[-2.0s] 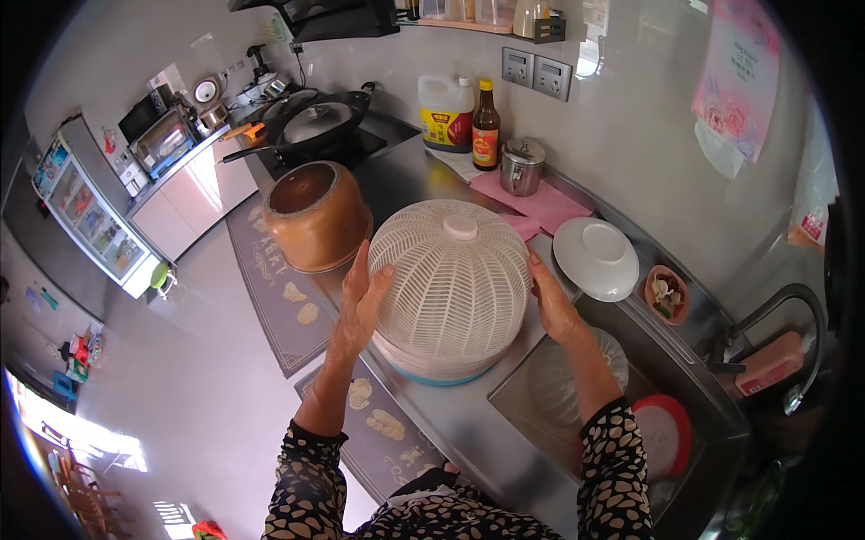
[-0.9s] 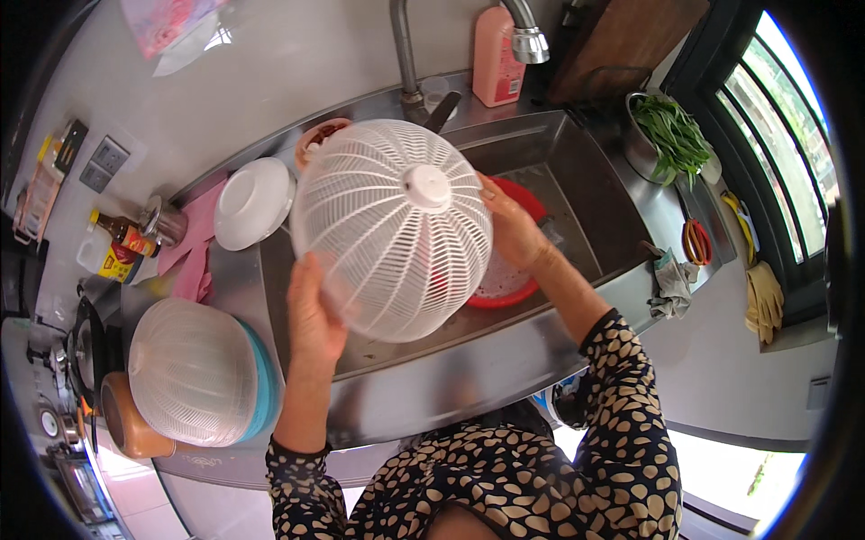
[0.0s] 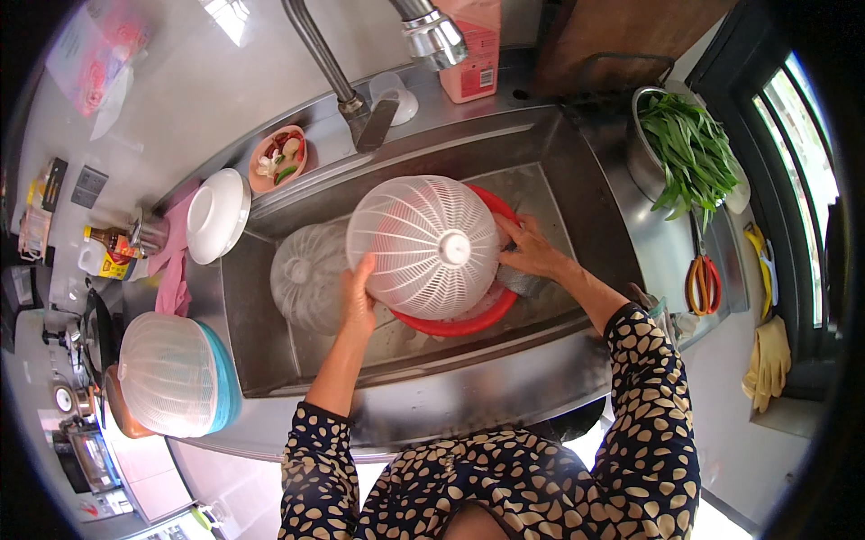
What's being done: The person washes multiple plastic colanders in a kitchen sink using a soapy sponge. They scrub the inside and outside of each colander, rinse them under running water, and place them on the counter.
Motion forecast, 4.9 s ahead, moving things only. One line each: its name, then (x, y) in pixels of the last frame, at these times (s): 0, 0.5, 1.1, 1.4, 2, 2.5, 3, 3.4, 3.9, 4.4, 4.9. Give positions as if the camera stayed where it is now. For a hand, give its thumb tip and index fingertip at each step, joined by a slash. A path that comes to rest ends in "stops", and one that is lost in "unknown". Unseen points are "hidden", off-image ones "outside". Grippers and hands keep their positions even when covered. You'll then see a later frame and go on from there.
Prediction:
white slotted plastic dome cover: (423, 247) (406, 261) (386, 255) (417, 254) (432, 265) (435, 278) (421, 259) (425, 269) (421, 267) (416, 267) (399, 265)
grey dishcloth: (523, 277) (531, 262) (475, 261) (442, 248) (418, 205) (404, 212) (392, 304) (446, 191) (434, 243) (406, 290) (474, 216)
left hand: (365, 253)/(373, 252) (327, 268)/(343, 263) (322, 265)/(339, 273) (383, 252)/(393, 249) (399, 250)/(423, 240) (394, 255)/(435, 249) (372, 254)/(421, 246) (379, 251)/(419, 242) (399, 264)/(424, 252) (372, 252)/(415, 241) (365, 263)/(381, 247)
right hand: (502, 260)/(499, 214) (527, 249)/(522, 233) (480, 270)/(475, 250) (461, 287)/(458, 240) (439, 226)/(428, 191) (425, 225)/(419, 199) (426, 320)/(406, 296) (458, 225)/(461, 203) (453, 276)/(444, 230) (448, 316)/(414, 283) (470, 242)/(476, 218)

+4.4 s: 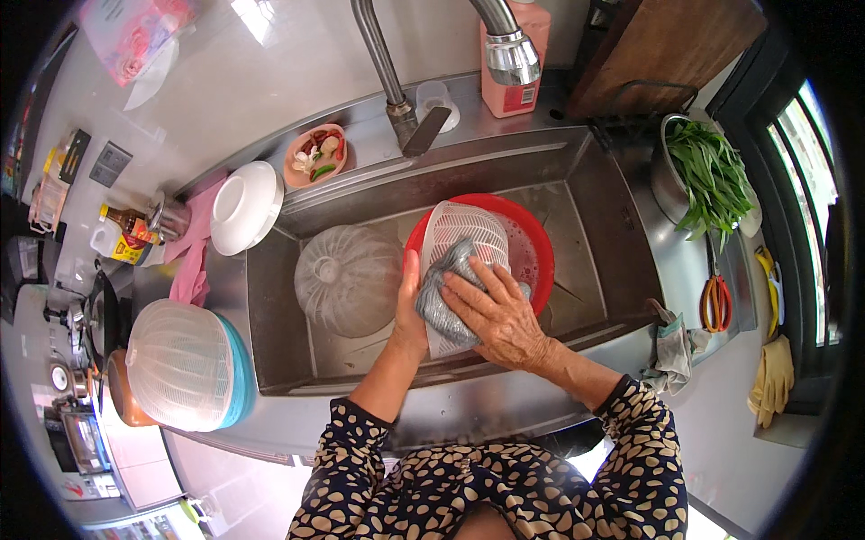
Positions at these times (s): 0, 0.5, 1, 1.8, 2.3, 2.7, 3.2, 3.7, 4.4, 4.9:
white slotted plastic dome cover: (462, 270) (442, 268) (439, 262) (473, 276) (472, 274) (461, 274) (456, 264) (443, 262) (481, 275) (474, 264)
grey dishcloth: (446, 293) (507, 227) (543, 296) (450, 192) (508, 201) (474, 241) (504, 218) (520, 312) (462, 219) (449, 277)
left hand: (414, 253)/(457, 246) (405, 264)/(421, 250) (389, 253)/(407, 239) (438, 256)/(468, 247) (449, 266)/(468, 256) (428, 264)/(440, 245) (425, 266)/(430, 242) (411, 263)/(405, 235) (453, 271)/(472, 255) (410, 252)/(462, 248)
right hand: (483, 322)/(455, 287) (501, 253)/(508, 229) (547, 301)/(532, 290) (471, 211)/(461, 181) (513, 222)/(516, 209) (493, 280)/(487, 250) (501, 208)/(505, 195) (519, 310)/(496, 292) (481, 234)/(472, 206) (472, 297)/(456, 282)

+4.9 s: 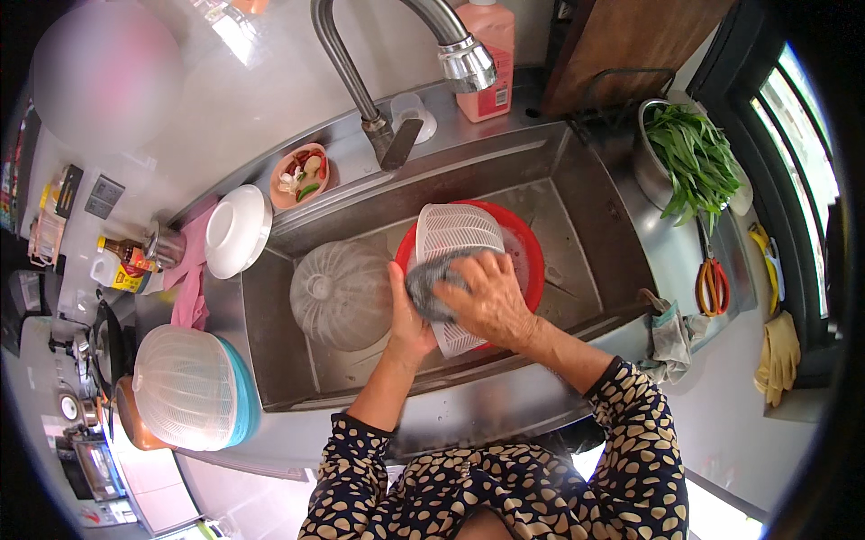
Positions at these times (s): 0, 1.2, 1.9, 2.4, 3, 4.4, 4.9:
white slotted plastic dome cover: (459, 270) (433, 284) (436, 292) (426, 279) (443, 270) (473, 292) (464, 267)
grey dishcloth: (435, 285) (460, 257) (487, 270) (509, 248) (432, 274) (582, 215) (489, 283)
left hand: (396, 263)/(447, 256) (387, 270)/(411, 265) (383, 268)/(409, 263) (368, 275)/(385, 264) (415, 287)/(424, 266) (506, 324)/(503, 311) (444, 333)/(442, 310)
right hand: (460, 303)/(442, 289) (481, 285)/(474, 255) (490, 280)/(501, 276) (494, 283)/(486, 264) (447, 302)/(431, 282) (590, 203)/(588, 188) (497, 305)/(490, 290)

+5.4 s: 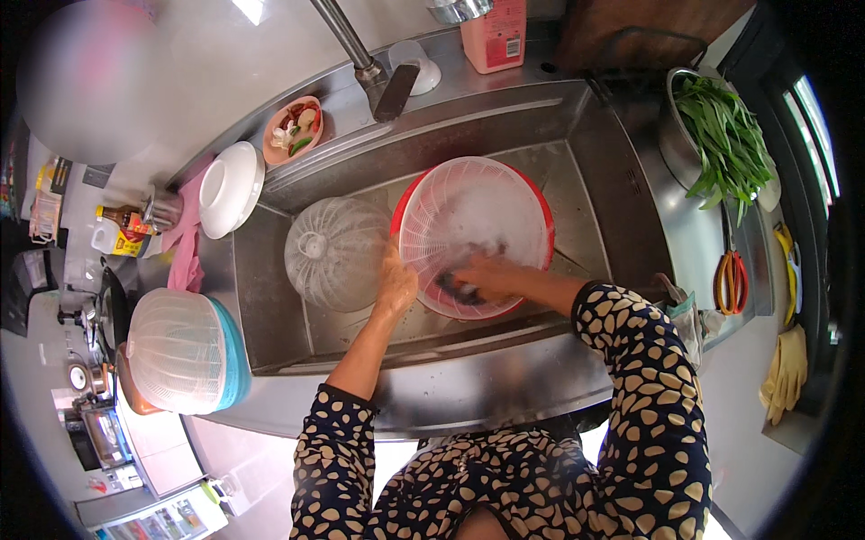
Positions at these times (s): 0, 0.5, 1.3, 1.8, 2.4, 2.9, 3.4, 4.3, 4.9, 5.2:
white slotted plastic dome cover: (473, 236) (475, 237) (476, 229) (474, 233) (475, 239) (480, 237) (477, 232) (470, 236) (475, 243) (444, 207)
grey dishcloth: (459, 281) (467, 227) (412, 237) (460, 205) (481, 277) (456, 233) (449, 292) (509, 276) (596, 244) (565, 270)
left hand: (406, 268)/(400, 233) (415, 280)/(410, 242) (415, 267)/(406, 231) (416, 271)/(409, 234) (421, 267)/(413, 238) (421, 264)/(419, 237) (412, 243)/(412, 230) (464, 319)/(452, 309) (453, 249)/(459, 240) (357, 229)/(378, 209)
right hand: (478, 292)/(457, 279) (445, 241)/(444, 217) (420, 244)/(413, 227) (458, 234)/(445, 229) (488, 282)/(479, 275) (464, 232)/(461, 214) (465, 299)/(447, 293) (523, 276)/(502, 266) (597, 242)/(594, 221) (559, 212)/(550, 203)

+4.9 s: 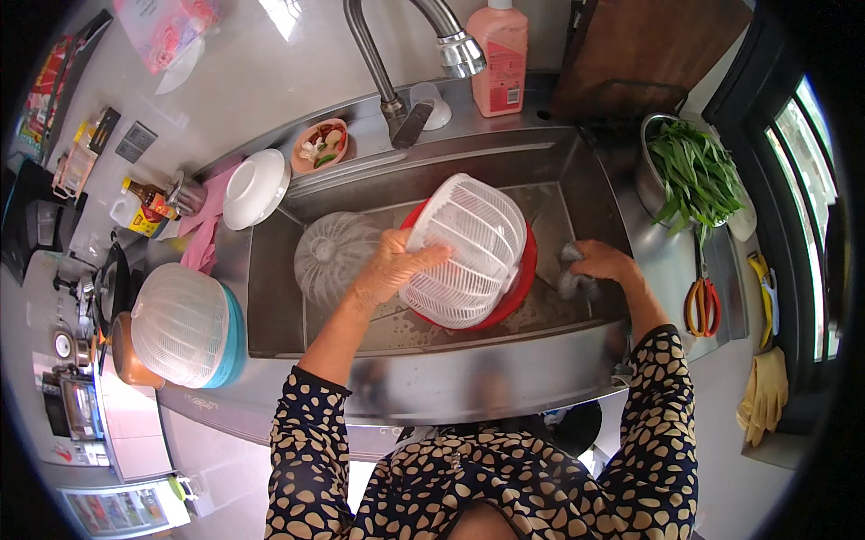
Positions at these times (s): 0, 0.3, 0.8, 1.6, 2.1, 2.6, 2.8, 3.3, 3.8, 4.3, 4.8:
white slotted plastic dome cover: (462, 251) (440, 219) (435, 247) (387, 256) (330, 256) (344, 259) (340, 260) stops
translucent slotted plastic dome cover: (180, 325) (180, 325) (180, 325) (180, 325) (180, 325) (180, 325) (180, 325) (180, 325) (173, 321) (149, 295) (356, 250)
grey dishcloth: (574, 271) (545, 293) (545, 293) hidden hidden hidden hidden hidden hidden hidden hidden
left hand: (444, 254)/(450, 249) (368, 229)/(387, 217) (369, 259)/(368, 243) (328, 271)/(339, 256) (290, 284)/(300, 276) (316, 286)/(322, 282) (324, 285)/(318, 281) (182, 326)/(157, 315) (168, 357)/(145, 352) (139, 353)/(110, 325) (280, 258)/(304, 252)
right hand: (576, 269)/(575, 252) (540, 238)/(535, 233) (508, 225)/(496, 219) (456, 221)/(451, 218) (359, 218)/(378, 213) (371, 219)/(380, 214) (374, 224)/(382, 213) (242, 243)/(250, 231) (185, 251)/(194, 252) (200, 217)/(200, 226) (439, 206)/(421, 205)

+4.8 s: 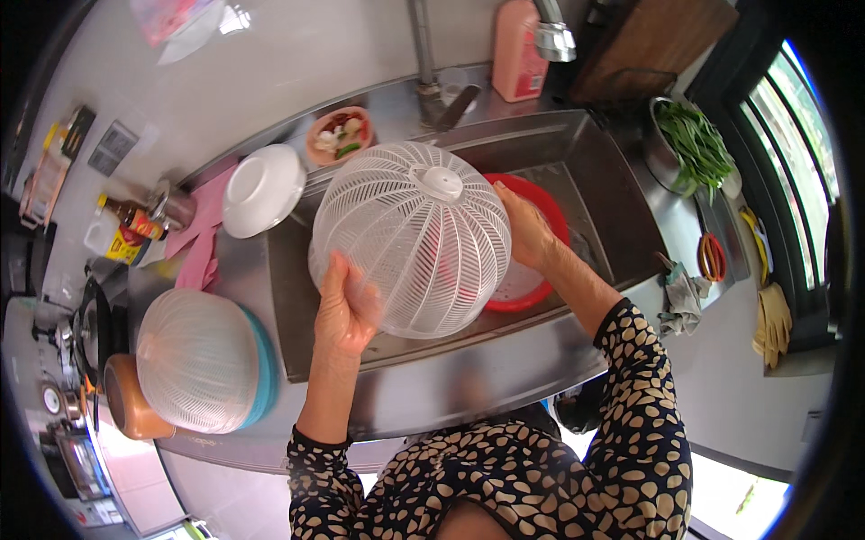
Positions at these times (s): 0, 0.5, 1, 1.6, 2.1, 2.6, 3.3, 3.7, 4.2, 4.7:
translucent slotted plastic dome cover: (412, 239) (475, 226) (459, 238) (465, 227) (499, 229) (505, 231) (501, 244) (509, 238) (494, 236) (487, 226)
grey dishcloth: hidden (560, 251) (542, 215) (544, 233) (495, 216) (524, 193) (491, 205) (512, 185) (506, 206) (518, 211)
left hand: (326, 257)/(349, 248) (414, 213)/(434, 215) (390, 230)/(401, 230) (419, 231)/(421, 226) (480, 221)/(497, 216) (486, 215)/(499, 205) (462, 220)/(502, 219) (481, 225)/(504, 216) (472, 229)/(475, 198) (464, 231)/(457, 186)
right hand: (492, 186)/(467, 188) (559, 267)/(556, 244) (543, 212)/(541, 197) (544, 239)/(543, 233) (500, 231)/(506, 205) (515, 221)/(516, 189) (491, 225)/(482, 209) (511, 194)/(506, 183) (513, 220)/(516, 195) (511, 260)/(502, 239)

